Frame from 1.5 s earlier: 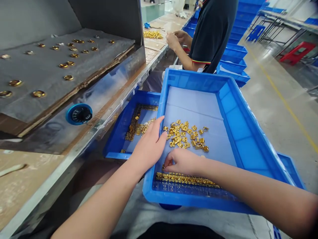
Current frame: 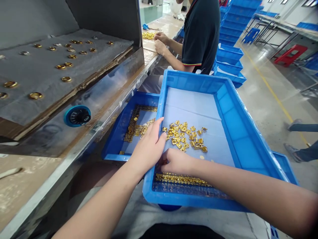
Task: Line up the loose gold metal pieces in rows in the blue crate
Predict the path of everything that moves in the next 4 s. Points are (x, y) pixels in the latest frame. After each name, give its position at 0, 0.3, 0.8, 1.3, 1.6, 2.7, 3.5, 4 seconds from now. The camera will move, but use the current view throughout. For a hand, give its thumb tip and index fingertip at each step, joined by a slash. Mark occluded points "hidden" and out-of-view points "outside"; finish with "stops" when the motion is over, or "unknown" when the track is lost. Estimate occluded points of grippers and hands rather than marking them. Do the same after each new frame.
square gold metal piece: (163, 161) (159, 169) stops
square gold metal piece: hidden hidden (167, 137) hidden hidden (160, 163) stops
square gold metal piece: hidden hidden hidden hidden hidden (180, 134) (190, 134) (166, 162)
left hand: (164, 133)/(164, 118) (164, 133)/(165, 118) (164, 132)/(164, 118) (163, 132)/(163, 119) (164, 132)/(164, 119) (165, 132)/(165, 119) (178, 132)/(178, 131) (174, 130)/(176, 126)
right hand: (160, 170)/(160, 170) (162, 163)/(163, 164) (169, 137)/(168, 136) (163, 162)/(165, 162) (162, 166)/(160, 165) (180, 133)/(182, 137) (192, 135)/(193, 140) (169, 165)/(169, 165)

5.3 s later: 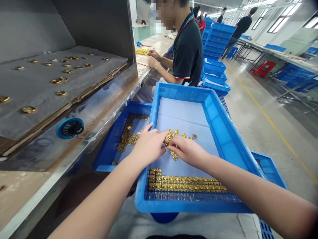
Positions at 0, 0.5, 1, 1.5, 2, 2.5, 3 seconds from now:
square gold metal piece: (167, 144) (164, 170) stops
square gold metal piece: hidden hidden hidden (174, 158) (170, 171) stops
square gold metal piece: hidden hidden hidden hidden hidden (172, 153) (177, 170)
right hand: (168, 148)/(171, 151) (165, 169)/(167, 172) (167, 162)/(168, 166) (176, 161)/(177, 160) (172, 173)/(172, 171) (173, 154)/(176, 154) (182, 170)/(183, 173)

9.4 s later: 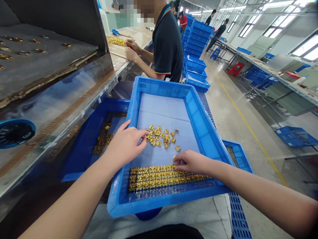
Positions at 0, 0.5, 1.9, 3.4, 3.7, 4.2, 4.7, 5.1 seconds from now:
square gold metal piece: (177, 148) (175, 152) (178, 165) stops
square gold metal piece: hidden hidden hidden hidden (172, 140) (173, 138) (187, 152) (189, 164)
right hand: (177, 168)/(175, 165) (177, 153)/(178, 153) (181, 167)/(180, 166) (184, 167)/(186, 167) (183, 164)/(187, 167) (172, 144)/(174, 143) (187, 155)/(189, 155) (187, 162)/(191, 166)

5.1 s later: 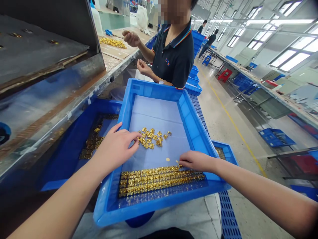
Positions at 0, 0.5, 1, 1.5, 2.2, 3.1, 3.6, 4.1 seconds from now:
right hand: (179, 163)/(183, 167) (182, 168)/(183, 169) (181, 162)/(180, 162) (184, 158)/(183, 161) (182, 166)/(182, 168) (161, 148)/(158, 148) unknown

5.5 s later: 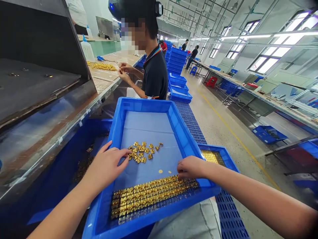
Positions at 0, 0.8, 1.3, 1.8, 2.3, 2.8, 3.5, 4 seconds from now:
square gold metal piece: (161, 145) (162, 139) (168, 143) (181, 165) (182, 174) stops
square gold metal piece: (157, 148) (157, 148) (157, 148) (157, 148) (157, 148) (157, 148) (167, 153) (186, 172)
right hand: (180, 176)/(181, 175) (163, 143)/(162, 138) (170, 146)/(169, 146) (183, 165)/(180, 166) (186, 175)/(181, 176) (182, 168)/(176, 168) (169, 156)/(169, 156) (189, 173)/(189, 175)

